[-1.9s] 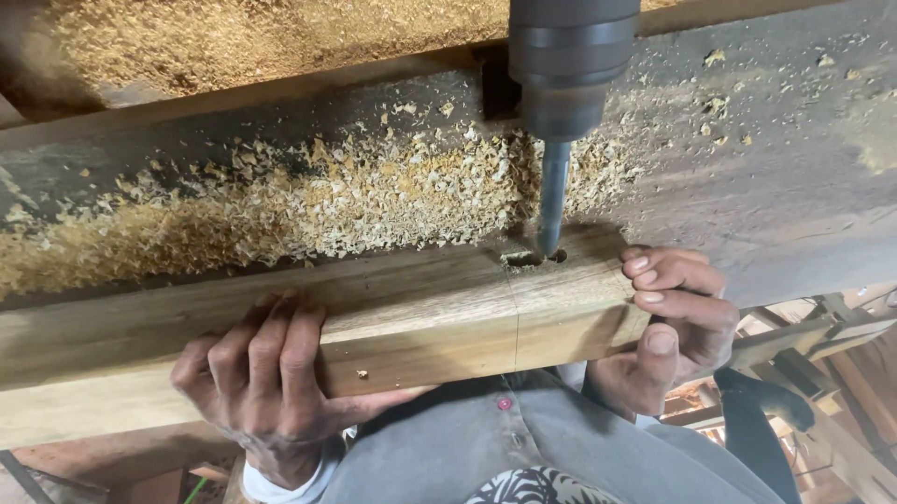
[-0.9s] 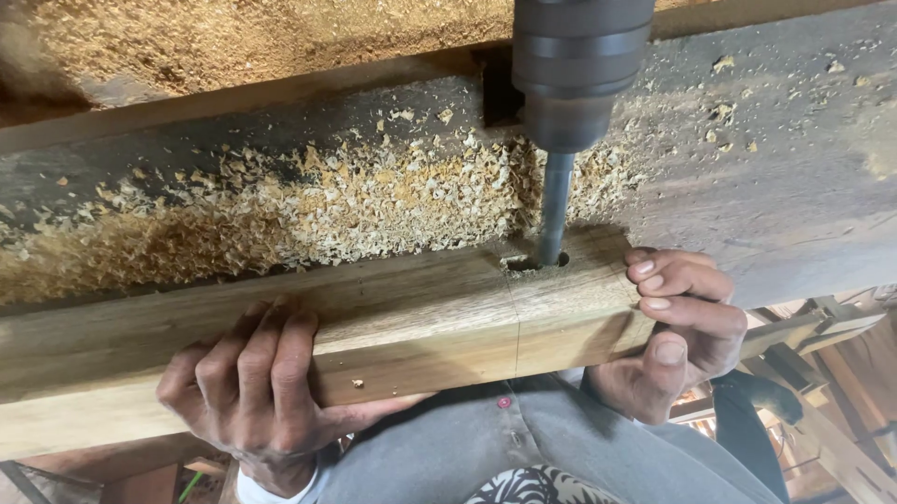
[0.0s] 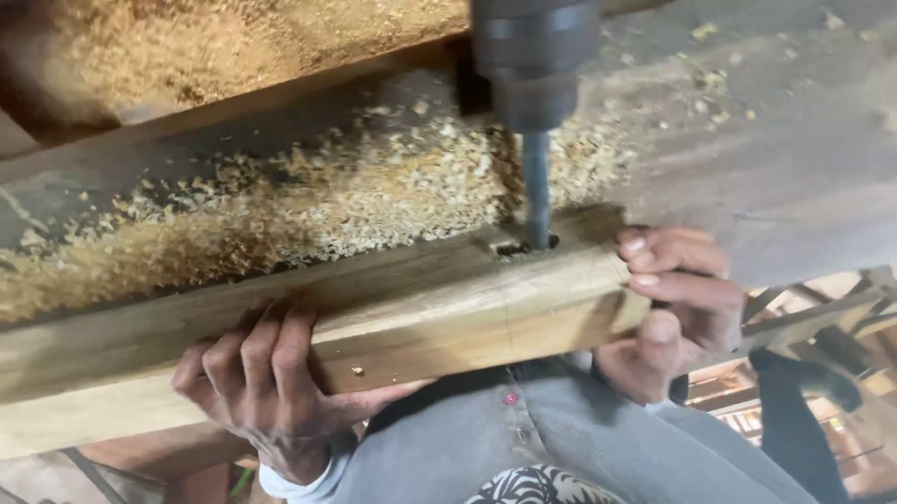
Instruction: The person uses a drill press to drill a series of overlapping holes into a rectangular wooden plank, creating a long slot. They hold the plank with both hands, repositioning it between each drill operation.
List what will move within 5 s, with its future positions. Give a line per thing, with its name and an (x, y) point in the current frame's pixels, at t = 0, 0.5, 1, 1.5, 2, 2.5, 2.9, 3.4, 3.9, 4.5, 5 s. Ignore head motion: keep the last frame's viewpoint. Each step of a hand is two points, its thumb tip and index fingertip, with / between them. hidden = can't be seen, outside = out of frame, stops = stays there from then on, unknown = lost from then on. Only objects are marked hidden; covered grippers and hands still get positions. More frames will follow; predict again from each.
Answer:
long light wooden plank: (308, 333) (272, 452) (243, 398) (235, 456) (239, 432) (249, 395) (282, 337) (295, 334) (283, 336) (276, 330) (275, 341)
left hand: (424, 388)/(312, 315) (380, 430)/(257, 320) (349, 367)/(278, 288) (422, 376)/(293, 301) (412, 351)/(264, 270) (332, 361)/(259, 318) (358, 390)/(248, 328) (358, 398)/(257, 322) (347, 400)/(251, 317) (347, 397)/(243, 313) (340, 376)/(244, 316)
right hand: (661, 317)/(650, 287) (673, 319)/(643, 282) (647, 215)/(673, 219) (660, 271)/(644, 265) (654, 309)/(637, 293) (648, 318)/(629, 280) (645, 305)/(641, 285) (656, 311)/(647, 291) (657, 304)/(649, 279) (661, 295)/(647, 270) (670, 281)/(652, 262)

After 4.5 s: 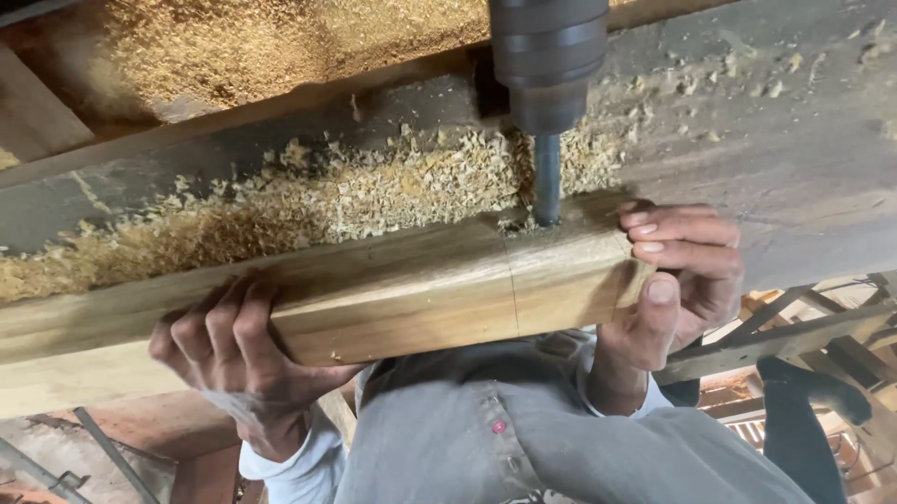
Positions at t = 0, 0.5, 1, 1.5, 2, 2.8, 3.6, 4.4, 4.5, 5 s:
long light wooden plank: (297, 305) (296, 315) (313, 326) (306, 304) (309, 301) (310, 311) (310, 339) (304, 299) (306, 299) (302, 337)
left hand: (359, 373)/(264, 292) (354, 354)/(266, 295) (374, 368)/(281, 302) (369, 377)/(275, 290) (363, 346)/(267, 290) (382, 368)/(281, 297) (377, 381)/(280, 296) (382, 361)/(271, 290) (381, 359)/(271, 288) (378, 375)/(278, 297)
right hand: (661, 283)/(649, 260) (669, 270)/(653, 252) (652, 312)/(644, 290) (670, 286)/(655, 261) (689, 275)/(659, 244) (674, 286)/(660, 266) (668, 288)/(659, 273) (691, 260)/(671, 241) (701, 263)/(676, 242) (663, 298)/(649, 276)

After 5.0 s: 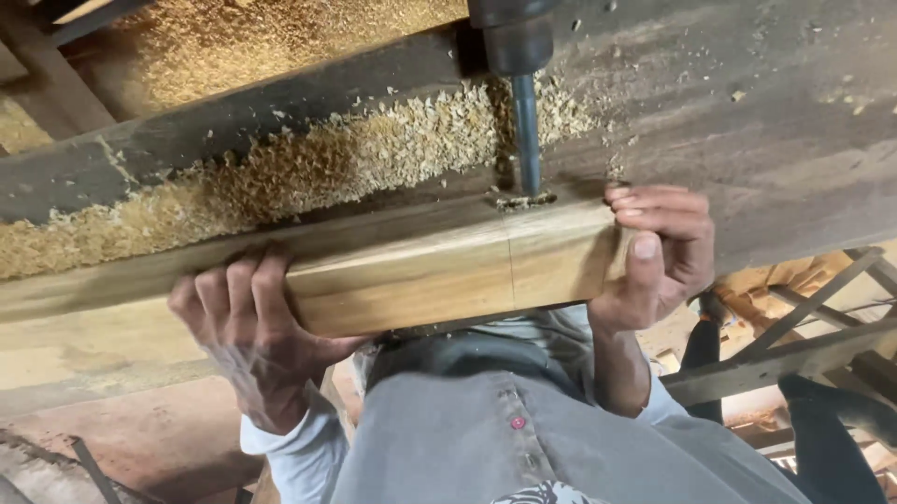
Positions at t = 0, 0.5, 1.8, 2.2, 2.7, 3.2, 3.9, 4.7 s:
long light wooden plank: (301, 283) (295, 252) (314, 388) (314, 390) (303, 345) (332, 350) (318, 280) (316, 263)
left hand: (374, 334)/(281, 262) (367, 316)/(266, 252) (372, 375)/(328, 390) (380, 377)/(329, 389) (394, 351)/(300, 300) (372, 411)/(305, 314) (305, 343)/(270, 290) (300, 331)/(262, 277)
right hand: (641, 236)/(629, 223) (647, 196)/(632, 185) (557, 423)/(583, 368) (520, 484)/(517, 460) (663, 382)/(662, 345) (651, 308)/(632, 300) (591, 251)/(619, 257) (589, 227)/(622, 234)

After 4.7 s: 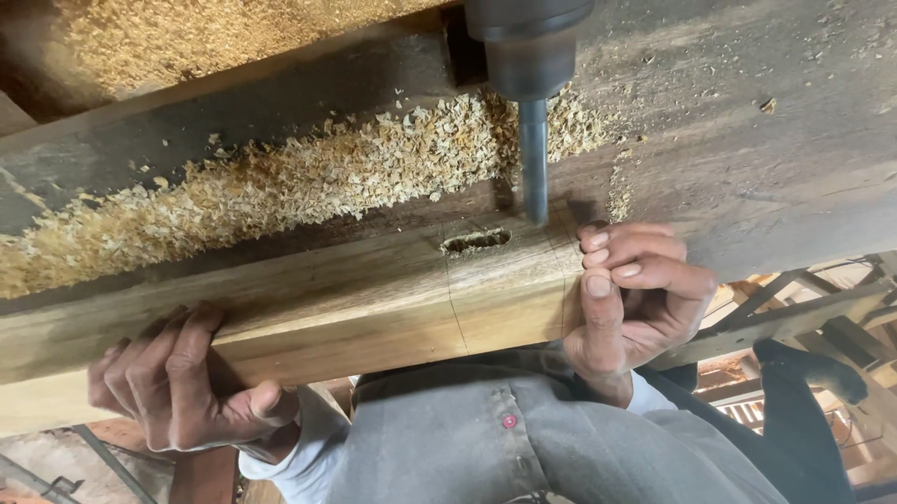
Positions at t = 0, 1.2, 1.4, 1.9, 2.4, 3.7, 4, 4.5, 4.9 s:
long light wooden plank: (278, 322) (269, 321) (270, 331) (261, 321) (280, 323) (272, 296) (268, 302) (251, 305) (247, 314)
left hand: (266, 394)/(221, 315) (435, 368)/(338, 285) (418, 375)/(343, 286) (422, 370)/(346, 286) (423, 374)/(357, 286) (409, 362)/(348, 279) (405, 366)/(348, 279) (407, 367)/(343, 276) (413, 371)/(342, 278)
right hand: (595, 273)/(631, 281) (601, 269)/(642, 279) (600, 268)/(639, 278) (600, 264)/(638, 275) (610, 271)/(639, 279) (642, 301)/(622, 284) (637, 300)/(617, 283) (637, 308)/(616, 283) (636, 314)/(612, 288)

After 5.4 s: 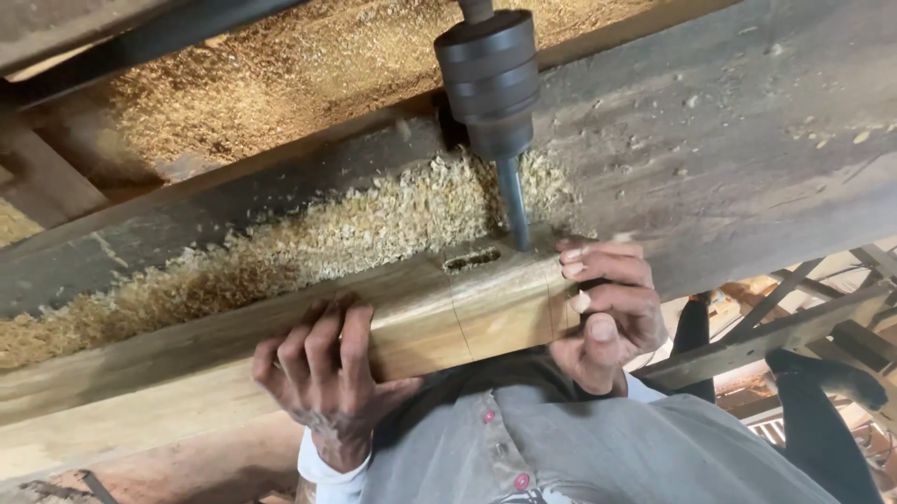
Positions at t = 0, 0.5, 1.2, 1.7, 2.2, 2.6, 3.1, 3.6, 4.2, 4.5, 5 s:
long light wooden plank: (292, 350) (292, 350) (289, 343) (289, 341) (287, 339) (288, 334) (288, 334) (288, 330) (289, 326) (289, 338) (318, 387)
left hand: (424, 385)/(363, 311) (431, 384)/(362, 310) (422, 379)/(360, 309) (424, 378)/(360, 305) (423, 377)/(359, 303) (424, 375)/(360, 304) (425, 374)/(363, 302) (427, 370)/(362, 299) (423, 365)/(361, 292) (448, 355)/(355, 293) (476, 404)/(390, 331)
right hand: (600, 321)/(580, 304) (600, 323)/(581, 303) (600, 317)/(583, 297) (601, 316)/(583, 295) (602, 315)/(583, 294) (604, 310)/(586, 291) (606, 311)/(590, 289) (613, 303)/(595, 281) (610, 293)/(597, 275) (588, 281)/(607, 277) (602, 339)/(610, 332)

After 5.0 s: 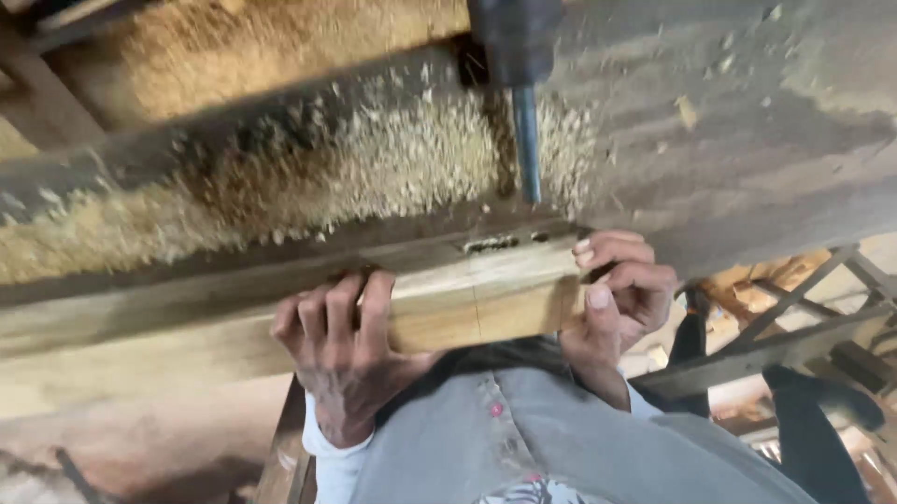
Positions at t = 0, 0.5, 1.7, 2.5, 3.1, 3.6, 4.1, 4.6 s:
long light wooden plank: (301, 316) (354, 321) (357, 400) (320, 403) (331, 289) (332, 280) (323, 271) (323, 263)
left hand: (464, 350)/(381, 272) (471, 331)/(394, 289) (444, 299)/(357, 258) (458, 339)/(368, 288) (443, 343)/(370, 278) (437, 323)/(361, 269) (436, 319)/(357, 261) (434, 321)/(359, 257)
right hand: (600, 285)/(608, 283) (623, 301)/(611, 302) (618, 281)/(607, 279) (615, 284)/(615, 283) (614, 251)/(644, 259) (616, 232)/(648, 244) (621, 234)/(650, 235) (639, 242)/(646, 232)

